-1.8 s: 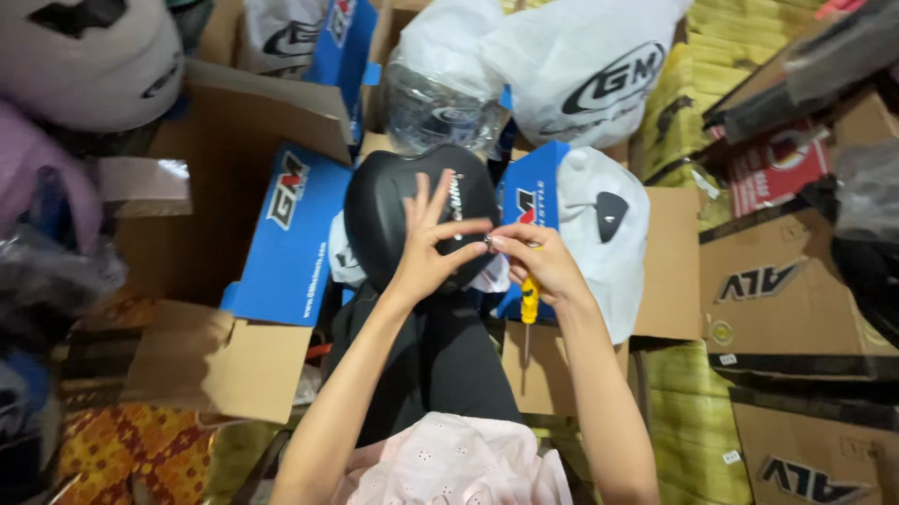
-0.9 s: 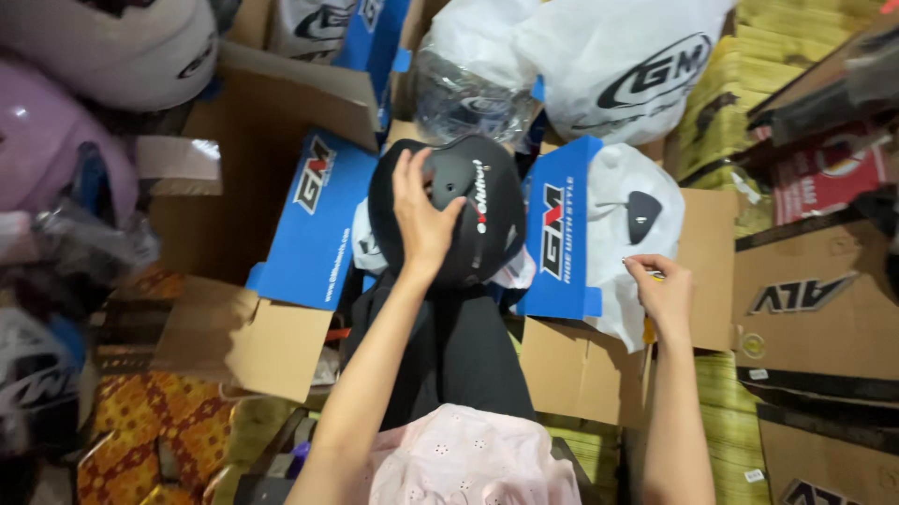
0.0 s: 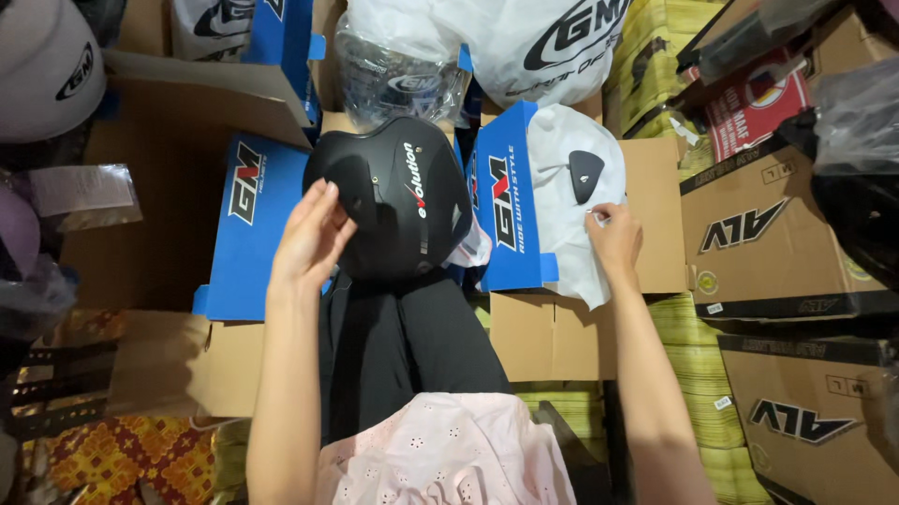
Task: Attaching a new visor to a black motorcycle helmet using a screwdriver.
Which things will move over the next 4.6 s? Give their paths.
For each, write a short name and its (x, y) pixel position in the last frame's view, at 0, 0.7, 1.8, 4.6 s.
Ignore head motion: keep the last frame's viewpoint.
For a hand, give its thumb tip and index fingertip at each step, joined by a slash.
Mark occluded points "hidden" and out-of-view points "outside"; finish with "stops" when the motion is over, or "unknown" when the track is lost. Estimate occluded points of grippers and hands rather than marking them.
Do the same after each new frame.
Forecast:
yellow screwdriver: hidden (518, 342) (572, 291) hidden
black triangular side cover: (353, 189) (447, 264) (604, 216) (594, 204)
tinted helmet visor: (399, 79) (399, 79) (399, 79) (396, 4)
clear plastic bag: (399, 81) (399, 81) (399, 81) (395, 5)
left hand: (333, 196)/(336, 188) (446, 270)/(437, 273) (445, 322)/(454, 315) outside/(379, 1)
right hand: (589, 220)/(592, 214) (483, 291)/(476, 278) (594, 228)/(602, 243) unknown

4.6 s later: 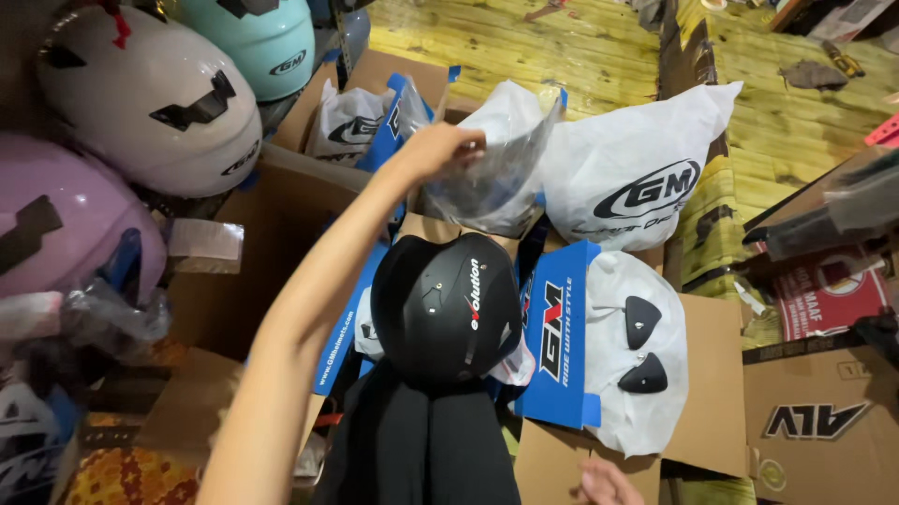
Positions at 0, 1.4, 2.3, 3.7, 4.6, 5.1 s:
tinted helmet visor: (492, 171) (465, 383) (468, 409) (503, 376) (519, 390) (508, 422)
clear plastic bag: (492, 174) (500, 403) (505, 429) (526, 399) (531, 419) (526, 441)
left hand: (485, 164)/(479, 167) (520, 302)/(509, 311) (569, 343)/(568, 334) (407, 347)/(377, 376) (427, 391)/(436, 355) (416, 356)/(419, 351)

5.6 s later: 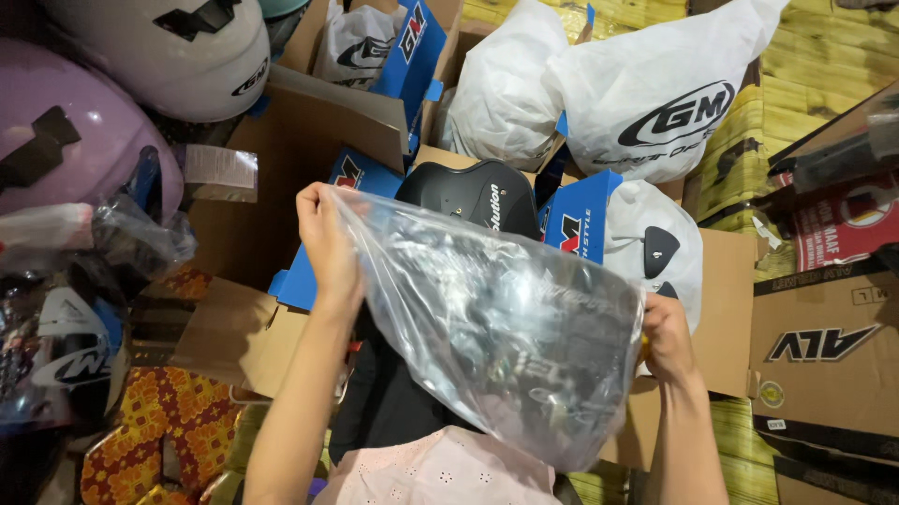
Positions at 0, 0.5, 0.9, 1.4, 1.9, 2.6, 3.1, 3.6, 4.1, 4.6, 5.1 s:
black motorcycle helmet: (466, 210) (466, 210) (466, 210) (466, 210) (466, 210) (466, 210) (469, 235) (462, 308) (450, 302) (454, 295) (446, 293)
yellow screwdriver: hidden hidden hidden hidden hidden (599, 303) (627, 304) (596, 285) (569, 309) (585, 320) (574, 316)
tinted helmet visor: (520, 344) (593, 368) (673, 326) (581, 406) (566, 358) (576, 177) (613, 171) (546, 185) (501, 240) (494, 248) (491, 246)
clear plastic bag: (485, 323) (429, 344) (271, 200) (272, 243) (261, 247) stops
left hand: (322, 196)/(334, 205) (338, 314)/(351, 304) (252, 239)/(255, 229) (330, 246)/(305, 231) (468, 375)/(481, 371) (504, 199)/(512, 234) (515, 182)/(475, 198) (538, 292)/(502, 287) (434, 267)/(422, 230) (487, 332)/(463, 249) (470, 300)/(473, 256)
right hand: (652, 316)/(630, 324) (647, 316)/(622, 339) (641, 309)/(619, 332) (635, 335)/(611, 356) (608, 297)/(591, 283) (635, 231)/(639, 203) (675, 229)/(683, 206) (611, 207)/(611, 181) (555, 243)/(547, 221) (547, 245)/(541, 230) (547, 247)/(542, 228)

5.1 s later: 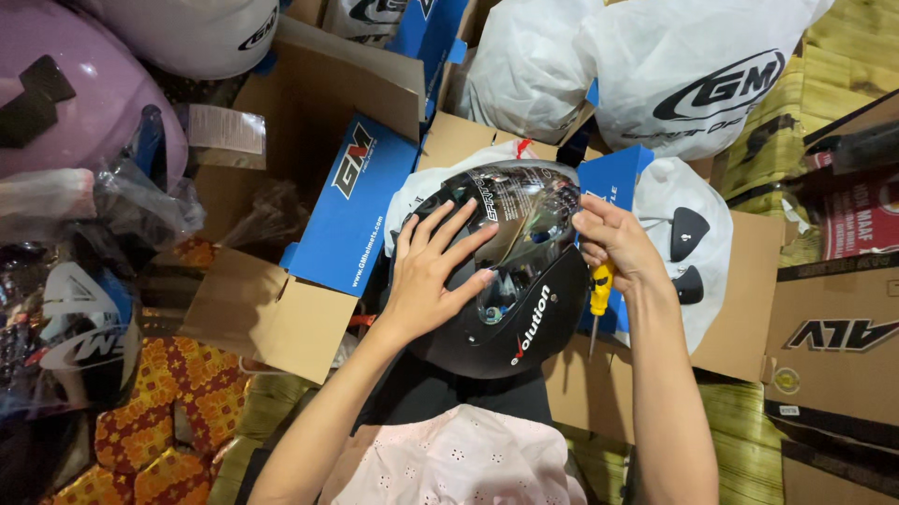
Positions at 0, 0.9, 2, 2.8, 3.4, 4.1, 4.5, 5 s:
black motorcycle helmet: (487, 283) (499, 276) (510, 278) (508, 275) (494, 279) stops
yellow screwdriver: (598, 300) (600, 291) (616, 312) (662, 366) (564, 348) hidden hidden hidden
black triangular side cover: (687, 286) (687, 286) (687, 286) (695, 291) (544, 298) (513, 289) stops
tinted helmet visor: (517, 224) (526, 219) (534, 222) (534, 217) (527, 215) stops
left hand: (495, 283)/(500, 236) (510, 280)/(509, 232) (507, 278)/(512, 235) (510, 278)/(510, 235) (505, 267)/(515, 236) (503, 359)/(522, 264) stops
right hand: (575, 227)/(569, 206) (580, 221)/(583, 206) (589, 227)/(597, 216) (670, 292)/(710, 307) (526, 336)/(576, 280) (495, 317)/(547, 282) (567, 214)/(585, 221) (567, 203)/(573, 232)

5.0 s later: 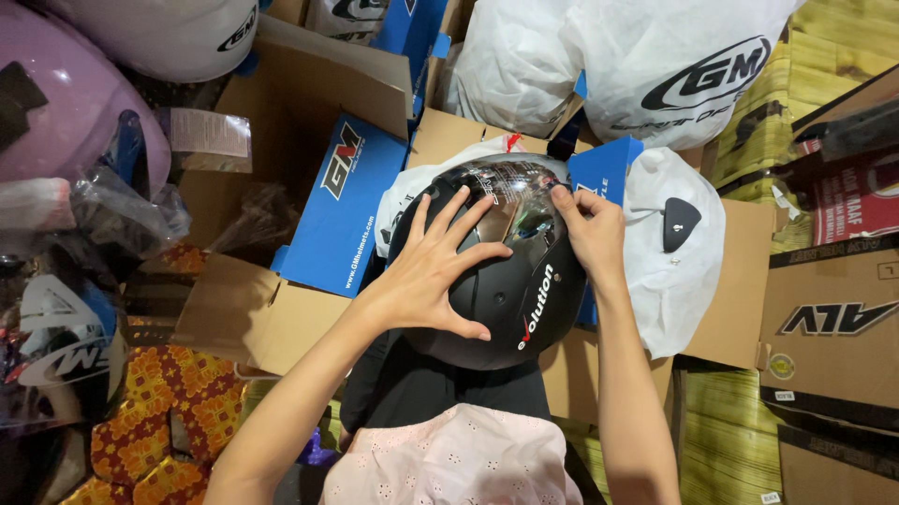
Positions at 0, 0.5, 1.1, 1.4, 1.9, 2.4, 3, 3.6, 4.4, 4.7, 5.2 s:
black motorcycle helmet: (486, 274) (486, 272) (484, 271) (487, 271) (489, 270) (508, 276) (496, 277) (491, 276) (486, 274) stops
yellow screwdriver: hidden hidden hidden hidden hidden hidden hidden (640, 354) (581, 357) (588, 360) (581, 353)
black triangular side cover: (504, 285) (501, 280) (503, 278) (503, 281) (507, 289) (541, 295) (524, 295) (518, 294) stops
tinted helmet visor: (513, 205) (510, 202) (512, 199) (512, 199) (511, 202) (535, 202) (519, 202) (514, 202) (510, 201) stops
small metal screw: hidden hidden hidden hidden hidden hidden (668, 260) (602, 286) hidden hidden hidden
left hand: (498, 352)/(512, 261) (496, 349)/(507, 256) (503, 338)/(512, 251) (504, 344)/(512, 260) (507, 348)/(514, 268) (540, 349)/(539, 271) (533, 344)/(527, 268) (525, 341)/(522, 265) (528, 342)/(523, 265) (533, 347)/(537, 263) (536, 326)/(541, 261)
right hand: (557, 195)/(564, 225) (553, 197)/(559, 209) (554, 197)/(564, 208) (554, 202)/(567, 215) (549, 209)/(575, 227) (651, 247)/(676, 239) (665, 259)/(678, 259) (613, 290)/(610, 279) (526, 307)/(530, 280) stops

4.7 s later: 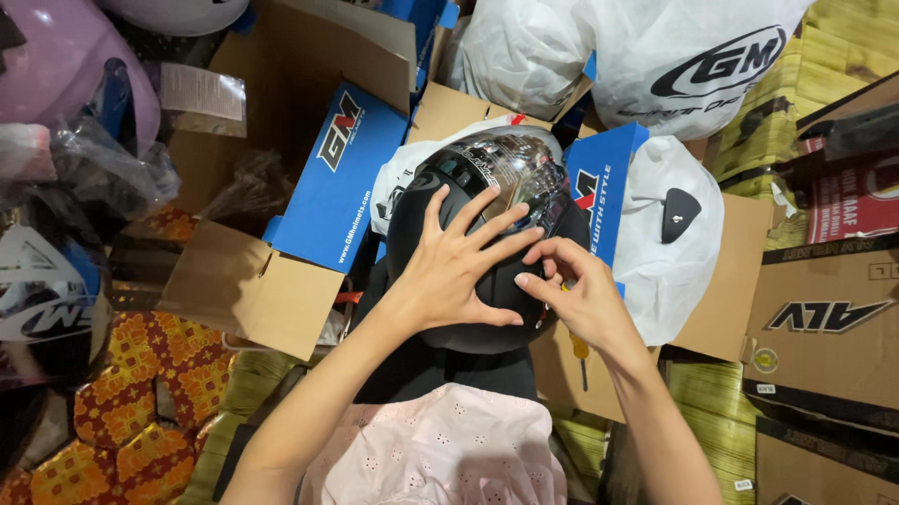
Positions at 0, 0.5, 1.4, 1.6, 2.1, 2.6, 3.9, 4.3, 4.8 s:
yellow screwdriver: (580, 345) (574, 337) (567, 317) (566, 315) (559, 323) (567, 319) (592, 243) (575, 226) (584, 225)
black triangular side cover: (507, 276) (508, 276) (507, 270) (506, 268) (506, 265) (507, 254) (509, 237) stops
tinted helmet visor: (514, 177) (512, 172) (510, 167) (510, 168) (504, 168) (506, 160) stops
small metal screw: hidden hidden hidden (518, 264) (517, 257) (516, 252) (509, 241) stops
left hand: (527, 329)/(536, 244) (530, 308)/(540, 243) (532, 303)/(542, 238) (529, 299)/(543, 233) (530, 296)/(539, 230) (534, 287)/(538, 224) (531, 276)/(534, 210) stops
right hand: (522, 288)/(528, 269) (521, 283)/(528, 267) (517, 283)/(524, 270) (516, 279)/(523, 264) (517, 270)/(524, 257) (517, 260)/(523, 245) (737, 202)/(731, 203) (596, 246)/(591, 212) (575, 198)/(655, 217)

